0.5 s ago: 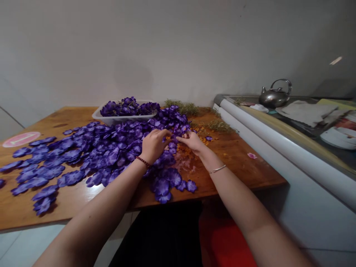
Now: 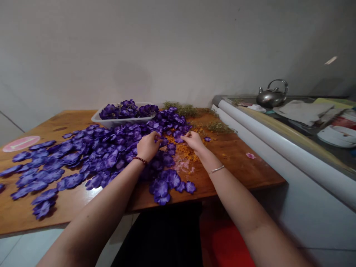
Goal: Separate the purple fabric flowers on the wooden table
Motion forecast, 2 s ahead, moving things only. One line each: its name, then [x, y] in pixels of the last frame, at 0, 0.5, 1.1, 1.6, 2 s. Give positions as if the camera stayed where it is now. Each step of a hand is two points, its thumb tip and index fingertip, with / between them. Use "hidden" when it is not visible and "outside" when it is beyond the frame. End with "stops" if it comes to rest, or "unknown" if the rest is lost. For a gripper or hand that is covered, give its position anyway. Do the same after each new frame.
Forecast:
left hand: [162, 140]/[161, 139] [171, 141]/[167, 143] [175, 141]/[161, 140] [175, 142]/[161, 142] [167, 144]/[160, 144]
right hand: [178, 136]/[186, 137] [173, 142]/[180, 141] [173, 140]/[181, 139] [171, 141]/[180, 139] [174, 139]/[184, 138]

